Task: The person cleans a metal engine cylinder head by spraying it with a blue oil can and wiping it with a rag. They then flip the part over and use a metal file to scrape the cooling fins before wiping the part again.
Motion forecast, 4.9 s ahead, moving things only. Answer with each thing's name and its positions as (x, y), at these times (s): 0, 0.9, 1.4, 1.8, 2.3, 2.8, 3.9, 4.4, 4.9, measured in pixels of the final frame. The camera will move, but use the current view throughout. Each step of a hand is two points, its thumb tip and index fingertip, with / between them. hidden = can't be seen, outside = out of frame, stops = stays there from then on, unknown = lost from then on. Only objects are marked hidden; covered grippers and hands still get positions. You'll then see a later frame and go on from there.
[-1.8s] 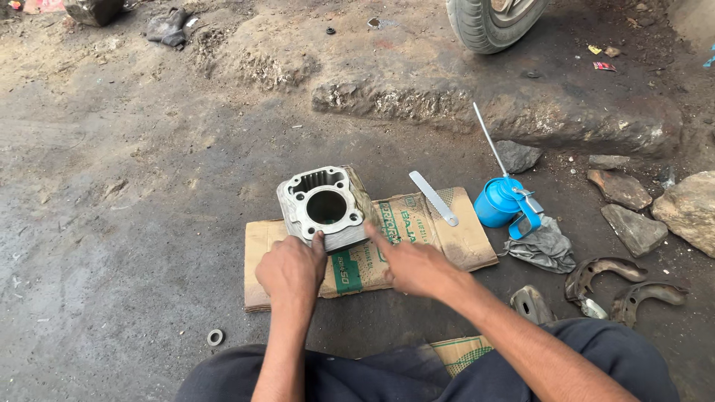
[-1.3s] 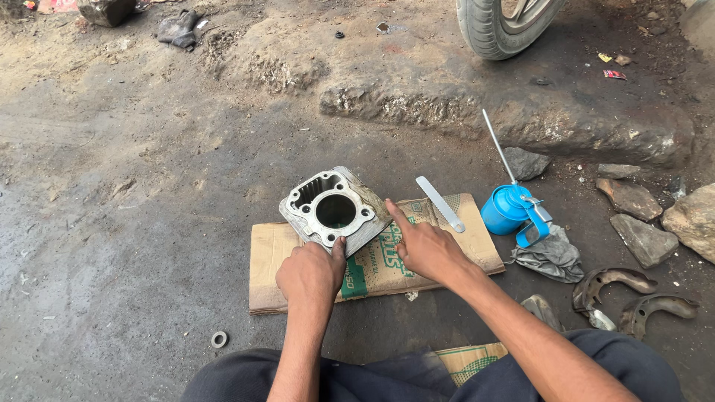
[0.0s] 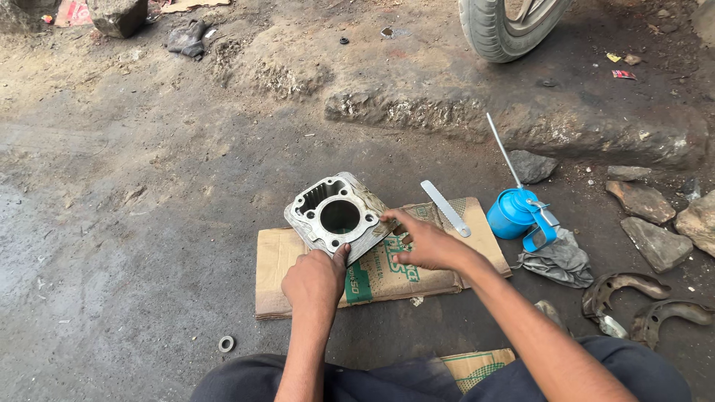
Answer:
blue oil can with long spout: (514, 213) (514, 213) (514, 213) (514, 213) (540, 245) (513, 241) (504, 250) (506, 250) (538, 211)
left hand: (347, 247)/(319, 270) (350, 246)/(325, 270) (349, 245)/(324, 268) (359, 246)/(357, 282) (361, 250)/(357, 286) stops
right hand: (393, 263)/(382, 213) (415, 280)/(387, 223) (422, 297)/(405, 237) (549, 205)/(583, 190) (561, 189)/(549, 201) (534, 194)/(522, 195) (530, 202)/(514, 202) (532, 202)/(516, 200) (591, 176)/(582, 176)

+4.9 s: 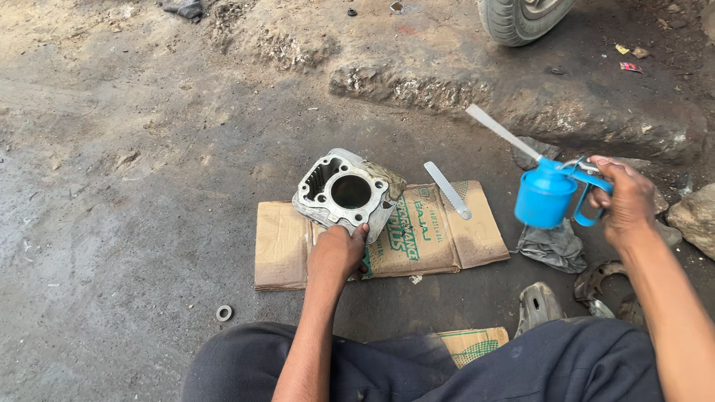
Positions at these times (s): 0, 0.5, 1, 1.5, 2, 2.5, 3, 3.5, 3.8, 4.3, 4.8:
left hand: (365, 224)/(357, 262) (359, 223)/(348, 253) (345, 221)/(314, 237) (325, 201)/(294, 206) stops
right hand: (601, 164)/(591, 163) (546, 209)/(561, 183) (414, 250)/(387, 203) (409, 239)/(402, 182) (406, 238)/(397, 178) (404, 248)/(396, 184) (402, 277)/(392, 211) (403, 249)/(394, 189) (399, 234)/(402, 187) (387, 298)/(361, 235) (394, 297)/(371, 232)

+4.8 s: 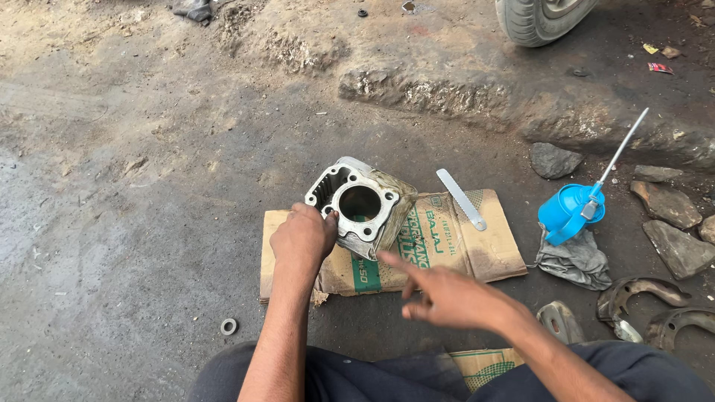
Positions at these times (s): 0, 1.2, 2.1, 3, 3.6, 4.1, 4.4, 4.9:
blue oil can with long spout: (571, 211) (571, 211) (571, 211) (573, 213) (544, 234) (526, 240) (528, 240) (546, 236)
left hand: (334, 213)/(300, 219) (336, 213)/(301, 218) (362, 222)/(301, 217) (327, 207)/(296, 223) (334, 218)/(303, 226) stops
right hand: (404, 316)/(381, 248) (399, 329)/(390, 253) (478, 263)/(474, 258) (637, 183)/(624, 195) (590, 181)/(574, 177) (549, 186)/(541, 181) (553, 187)/(545, 179) (576, 183)/(568, 175)

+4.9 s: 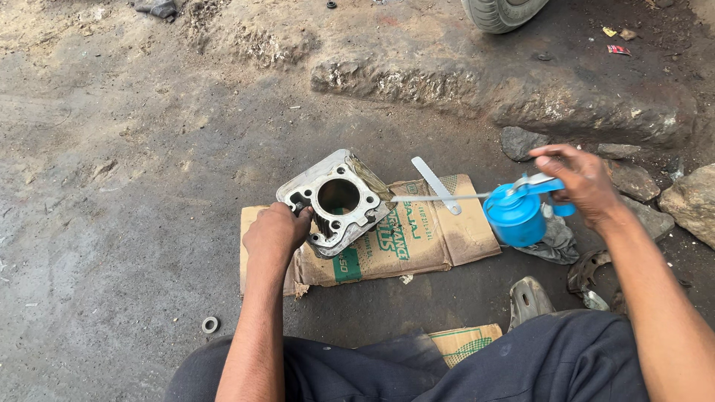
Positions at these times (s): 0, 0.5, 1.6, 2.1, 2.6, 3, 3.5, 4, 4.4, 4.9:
blue oil can with long spout: (515, 216) (541, 194) (536, 198) stops
left hand: (310, 210)/(281, 218) (313, 212)/(285, 220) (311, 213)/(286, 222) (312, 214)/(285, 222) (312, 214)/(285, 222) (303, 209)/(284, 219) (302, 209)/(295, 225) (307, 214)/(279, 216) stops
right hand: (540, 163)/(534, 156) (577, 180)/(564, 187) (403, 266)/(379, 209) (388, 265)/(371, 208) (406, 260)/(395, 201) (406, 258)/(396, 198) (384, 281)/(378, 217) (385, 277)/(373, 219) (382, 275)/(367, 219) (391, 277)/(368, 222)

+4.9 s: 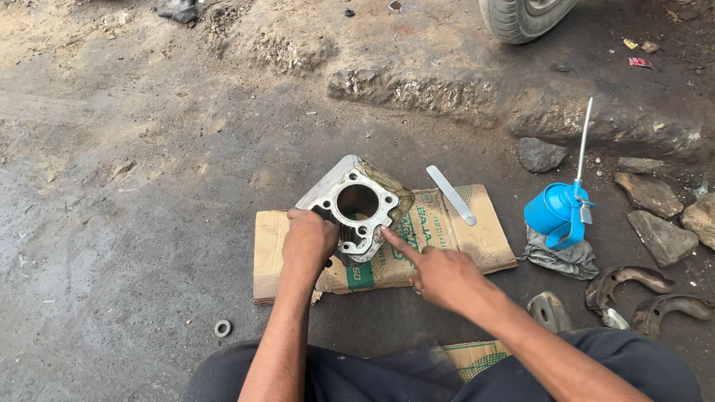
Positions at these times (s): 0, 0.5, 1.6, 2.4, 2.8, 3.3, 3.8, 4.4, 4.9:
blue oil can with long spout: (554, 211) (554, 211) (555, 211) (508, 275) (500, 269) (501, 275) (510, 270) (497, 267) (498, 270)
right hand: (408, 285)/(385, 229) (400, 308)/(389, 240) (579, 198)/(578, 202) (529, 234)/(526, 202) (517, 250)/(510, 207) (517, 255)/(506, 224) (532, 263)/(509, 243) (514, 254)/(500, 230) (520, 254)/(511, 235)

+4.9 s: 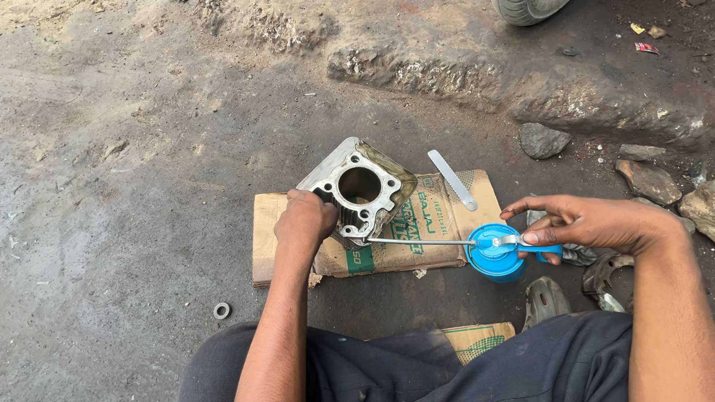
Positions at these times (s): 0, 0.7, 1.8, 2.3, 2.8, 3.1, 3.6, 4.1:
blue oil can with long spout: (496, 252) (546, 178) stops
right hand: (518, 236)/(509, 218) (572, 180)/(588, 176) (388, 272)/(346, 238) (411, 277)/(366, 235) (406, 289)/(373, 231) (413, 268)/(384, 215) (395, 270)/(384, 206) (400, 283)/(382, 216)

